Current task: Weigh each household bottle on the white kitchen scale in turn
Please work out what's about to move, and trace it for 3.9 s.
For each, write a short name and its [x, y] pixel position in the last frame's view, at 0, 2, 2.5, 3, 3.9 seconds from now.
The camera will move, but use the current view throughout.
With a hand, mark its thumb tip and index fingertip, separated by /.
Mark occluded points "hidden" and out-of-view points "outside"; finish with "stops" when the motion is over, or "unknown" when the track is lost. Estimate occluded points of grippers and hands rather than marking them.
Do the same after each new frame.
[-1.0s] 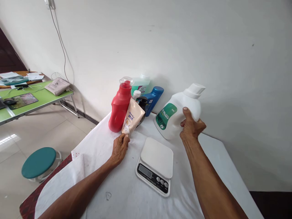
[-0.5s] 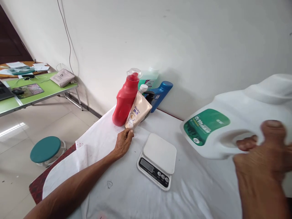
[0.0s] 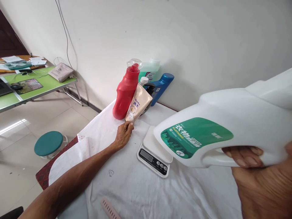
white detergent jug with green label: [224, 125] [204, 130] [204, 130] [204, 130] [194, 127]
left hand: [133, 123]/[132, 130] [135, 125]/[132, 132] [142, 132]/[139, 140] [142, 134]/[140, 141] [144, 132]/[139, 140]

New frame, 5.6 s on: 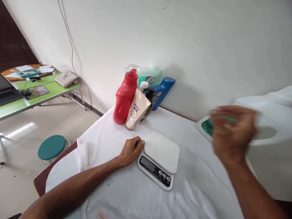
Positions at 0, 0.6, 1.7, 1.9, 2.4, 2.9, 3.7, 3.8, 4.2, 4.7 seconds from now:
beige Rejoice tube: [138, 109] [139, 109] [191, 134] [192, 135] [192, 135] [192, 135] [192, 135] [192, 135] [192, 135] [195, 134]
right hand: [188, 113]/[198, 110] [129, 113]/[133, 117] [172, 139]/[176, 142] [199, 158]/[187, 155] [199, 183]/[186, 183] [198, 182]/[186, 184] [194, 182]/[186, 184] [191, 181]/[185, 184] [194, 174]/[196, 172] [163, 141]/[170, 144]

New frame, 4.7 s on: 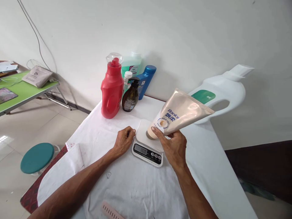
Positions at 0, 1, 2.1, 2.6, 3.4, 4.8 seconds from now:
beige Rejoice tube: [177, 115] [185, 89] [188, 88] stops
dark olive pump bottle: [130, 97] [130, 97] [133, 98] [161, 117] stops
right hand: [153, 127]/[158, 128] [168, 97]/[178, 99] [133, 85]/[136, 86] [163, 100]/[165, 100] [170, 111]/[174, 104] [188, 144]/[175, 145]

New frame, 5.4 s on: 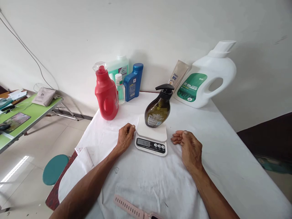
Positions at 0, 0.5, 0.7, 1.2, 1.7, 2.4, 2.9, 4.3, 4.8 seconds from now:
dark olive pump bottle: [158, 109] [158, 109] [158, 109] [157, 110] [161, 110] [172, 99] [180, 92] stops
blue motor oil bottle: [132, 83] [132, 83] [132, 83] [132, 83] [132, 83] [132, 83] [132, 83] [138, 86] [143, 87]
right hand: [184, 130]/[176, 133] [181, 130]/[176, 133] [181, 130]/[178, 134] [158, 105]/[168, 93] [160, 94]/[162, 95] unknown

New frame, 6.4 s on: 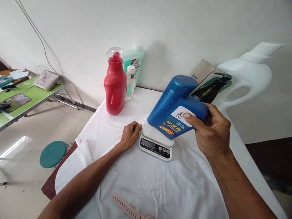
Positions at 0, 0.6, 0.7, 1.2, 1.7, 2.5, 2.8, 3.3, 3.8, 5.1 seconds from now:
right hand: [182, 113]/[190, 106] [220, 141]/[205, 140] [207, 150]/[194, 149] [192, 152]/[181, 155] [190, 151]/[180, 155] [190, 151]/[180, 156] [190, 152]/[181, 155] [189, 126]/[208, 112] [179, 111]/[187, 107] unknown

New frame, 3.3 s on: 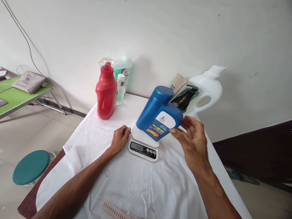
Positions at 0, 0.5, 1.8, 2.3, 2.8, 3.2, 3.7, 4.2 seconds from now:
blue motor oil bottle: [159, 116] [160, 114] hidden [170, 122] stops
red OMO detergent bottle: [106, 92] [106, 92] [106, 92] [106, 92] [107, 95] [114, 96] [126, 91] [170, 101]
right hand: [169, 128]/[183, 116] [161, 115]/[168, 112] unknown

